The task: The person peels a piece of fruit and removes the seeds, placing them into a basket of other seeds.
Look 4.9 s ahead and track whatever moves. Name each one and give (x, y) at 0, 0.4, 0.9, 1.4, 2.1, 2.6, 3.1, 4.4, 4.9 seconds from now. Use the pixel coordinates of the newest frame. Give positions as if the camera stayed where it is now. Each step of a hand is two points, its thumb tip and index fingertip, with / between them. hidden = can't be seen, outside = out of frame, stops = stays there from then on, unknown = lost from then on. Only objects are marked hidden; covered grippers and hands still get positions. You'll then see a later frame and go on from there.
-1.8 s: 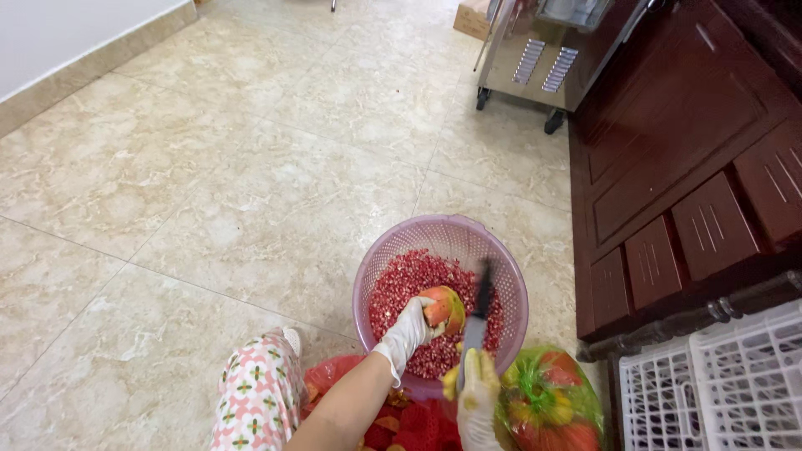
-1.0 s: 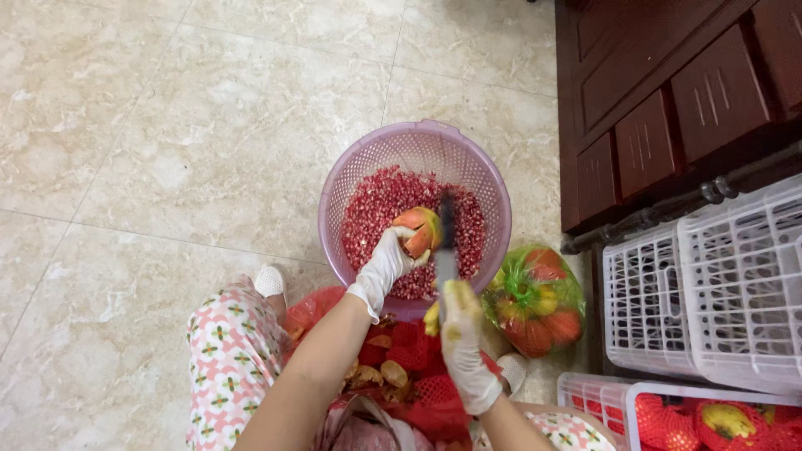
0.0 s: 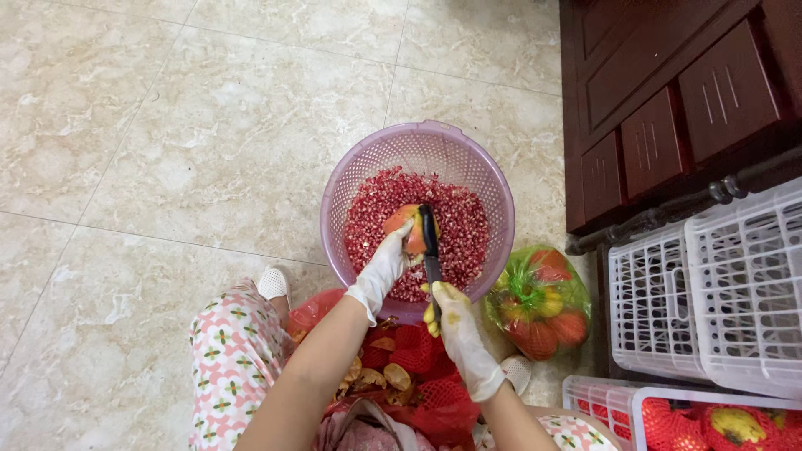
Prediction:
black-handled knife: (431, 258) (450, 245) (430, 258) (432, 260) (465, 239) (434, 255) (429, 256) (500, 234) (433, 254)
pomegranate half: (410, 229) (418, 227) (423, 224) (423, 227) (421, 218) (404, 222) (414, 222) (420, 230) (429, 230)
left hand: (410, 220)/(419, 223) (412, 218)/(421, 215) (419, 224)/(427, 219) (416, 232)/(423, 227) (416, 211)/(420, 210) (399, 215)/(409, 211) (410, 213)/(420, 209) (406, 232)/(414, 204) (412, 226)/(417, 188)
right hand: (437, 282)/(422, 289) (451, 283)/(442, 288) (437, 289)/(429, 287) (433, 287)/(420, 292) (469, 270)/(454, 272) (449, 284)/(436, 289) (430, 286)/(418, 291) (500, 275)/(484, 272) (440, 284)/(424, 289)

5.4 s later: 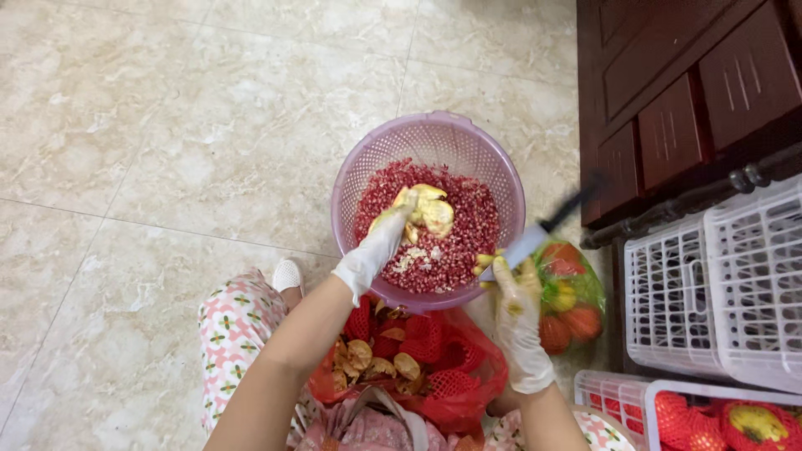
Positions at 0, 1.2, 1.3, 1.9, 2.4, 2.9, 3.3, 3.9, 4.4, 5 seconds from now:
black-handled knife: (541, 231) (494, 268) (492, 268) (488, 269) (466, 286) (497, 269) (498, 266) (501, 264) (501, 265) (513, 260)
pomegranate half: (426, 210) (418, 231) (418, 232) (424, 237) (427, 238) (426, 240) (425, 238) (426, 236) (425, 234) (433, 245)
left hand: (415, 195)/(423, 210) (401, 226)/(415, 224) (401, 226)/(416, 224) (404, 234)/(415, 227) (407, 236)/(421, 231) (410, 236)/(419, 230) (406, 235)/(416, 230) (407, 233)/(417, 230) (403, 235)/(413, 231) (420, 246)/(422, 233)
right hand: (499, 262)/(500, 255) (448, 252)/(451, 252) (449, 252)/(450, 253) (447, 252)/(450, 243) (436, 260)/(439, 253) (455, 255)/(454, 249) (451, 260)/(449, 253) (458, 253)/(457, 249) (454, 252)/(451, 246) (464, 246)/(462, 246)

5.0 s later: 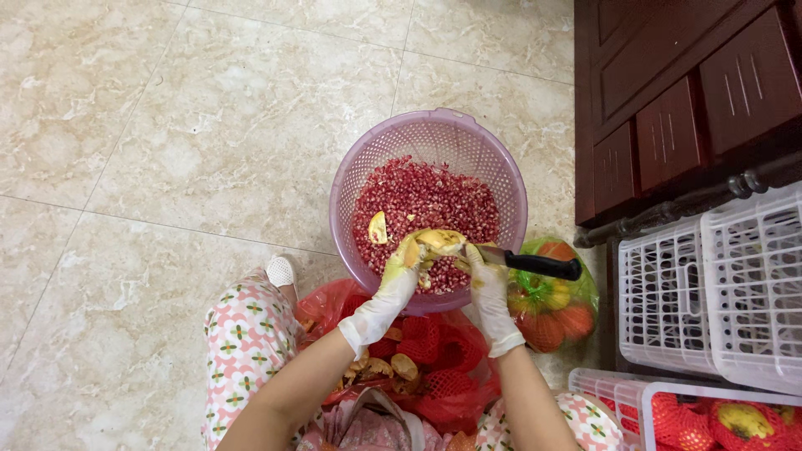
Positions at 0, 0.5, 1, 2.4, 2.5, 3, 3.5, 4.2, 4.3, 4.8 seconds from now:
black-handled knife: (518, 261) (520, 262) (519, 263) (480, 295) (486, 293) (503, 285) (527, 283) (519, 307) (506, 310) (459, 312)
pomegranate half: (436, 244) (434, 242) (437, 242) (428, 231) (426, 234) (421, 229) (396, 352) hidden hidden hidden
small yellow rind piece: (377, 228) (377, 228) (377, 228) (377, 228) (377, 228) (377, 228) (377, 228) (409, 233) (420, 233) (438, 251)
left hand: (423, 246)/(425, 232) (415, 241)/(420, 233) (425, 244)/(427, 230) (413, 239)/(410, 220) (410, 232)/(412, 217) (401, 225)/(409, 224) (400, 338)/(407, 344) (409, 232)/(403, 229) (420, 232)/(413, 227) (437, 249)/(424, 254)
right hand: (469, 246)/(465, 245) (468, 248)/(467, 245) (469, 244)/(467, 245) (434, 271)/(437, 264) (436, 269)/(439, 266) (458, 261)/(460, 262) (484, 285)/(483, 279) (467, 286)/(470, 280) (458, 283)/(462, 274) (441, 279)/(441, 268)

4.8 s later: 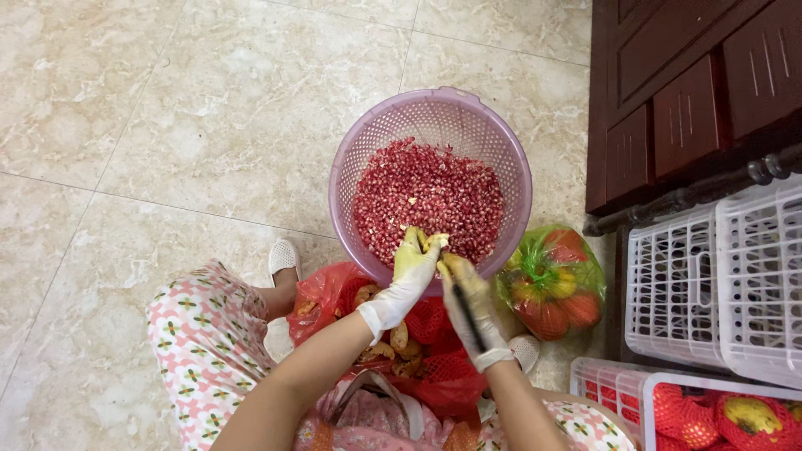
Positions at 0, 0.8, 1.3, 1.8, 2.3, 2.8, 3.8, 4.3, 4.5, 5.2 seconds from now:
black-handled knife: (461, 302) (503, 277) (505, 259) (496, 267) (530, 278) (476, 286) (488, 295) (492, 296) (487, 294) (476, 292)
small yellow rind piece: (437, 241) (430, 235) (437, 236) (442, 234) (418, 307) hidden hidden hidden hidden hidden
left hand: (440, 237)/(427, 242) (436, 235)/(431, 234) (437, 236)/(425, 238) (442, 231)/(430, 233) (418, 305)/(404, 299) (407, 248)/(423, 228) (411, 212)/(416, 208) (411, 194)/(411, 192) (417, 202)/(423, 198) (437, 234)/(436, 233)
right hand: (443, 268)/(443, 257) (464, 251)/(466, 251) (462, 250)/(464, 250) (451, 259)/(453, 256) (490, 244)/(485, 236) (481, 286)/(489, 235) (479, 277)/(481, 247) (483, 277)/(484, 252) (477, 269)/(477, 248) (465, 263)/(468, 240)

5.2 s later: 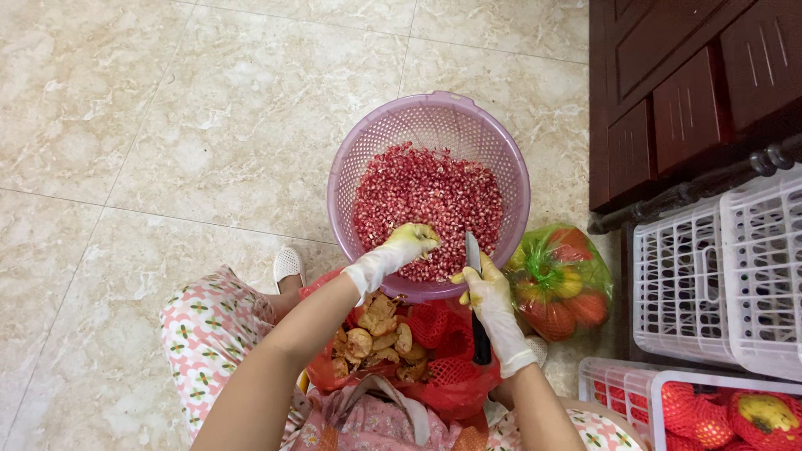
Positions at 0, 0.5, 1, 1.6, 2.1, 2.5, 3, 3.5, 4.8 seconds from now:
left hand: (437, 242)/(437, 241) (425, 219)/(426, 208) (406, 231)/(411, 228) (414, 224)/(414, 223) (407, 339)/(424, 325) (426, 257)/(421, 247) (415, 226)/(422, 223) (418, 195)/(417, 193) (392, 235)/(389, 224)
right hand: (465, 269)/(468, 247) (476, 275)/(480, 253) (482, 277)/(481, 260) (474, 273)/(472, 257) (475, 267)/(472, 254) (475, 270)/(472, 257) (475, 272)/(470, 265) (480, 273)/(475, 263) (466, 280)/(464, 269)

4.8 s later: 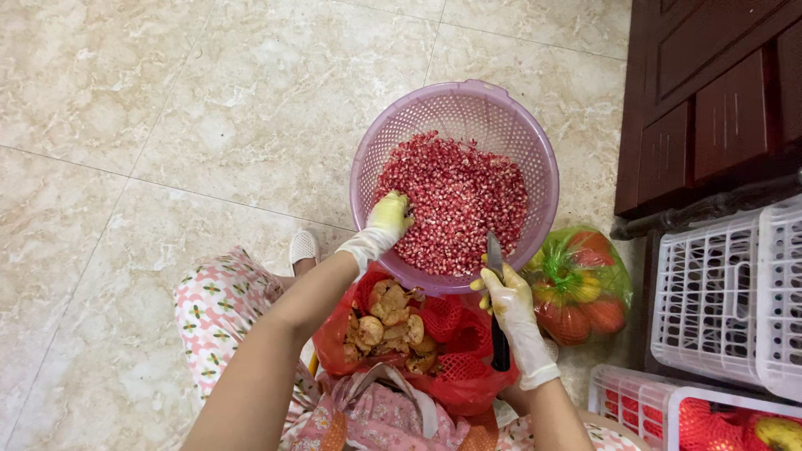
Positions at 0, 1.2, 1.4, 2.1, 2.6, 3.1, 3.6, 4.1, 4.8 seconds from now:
black-handled knife: (497, 301) (524, 308) (530, 310) (536, 310) (526, 305) (520, 302) (691, 336) hidden hidden
whole pomegranate: hidden hidden hidden hidden hidden hidden hidden (614, 422) (633, 400)
left hand: (411, 221)/(408, 209) (412, 287)/(413, 289) (391, 325)/(400, 316) (388, 317)/(398, 311) (391, 318)/(398, 312) (412, 254)/(421, 239) (457, 293)/(471, 275) (485, 297)/(499, 279) (502, 292)/(516, 275)
right hand: (483, 271)/(482, 261) (517, 282)/(518, 270) (522, 286)/(521, 275) (524, 286)/(522, 277) (514, 285)/(511, 273) (506, 284)/(504, 273) (669, 322)/(677, 316) (601, 415)/(629, 429) (644, 407)/(662, 396)

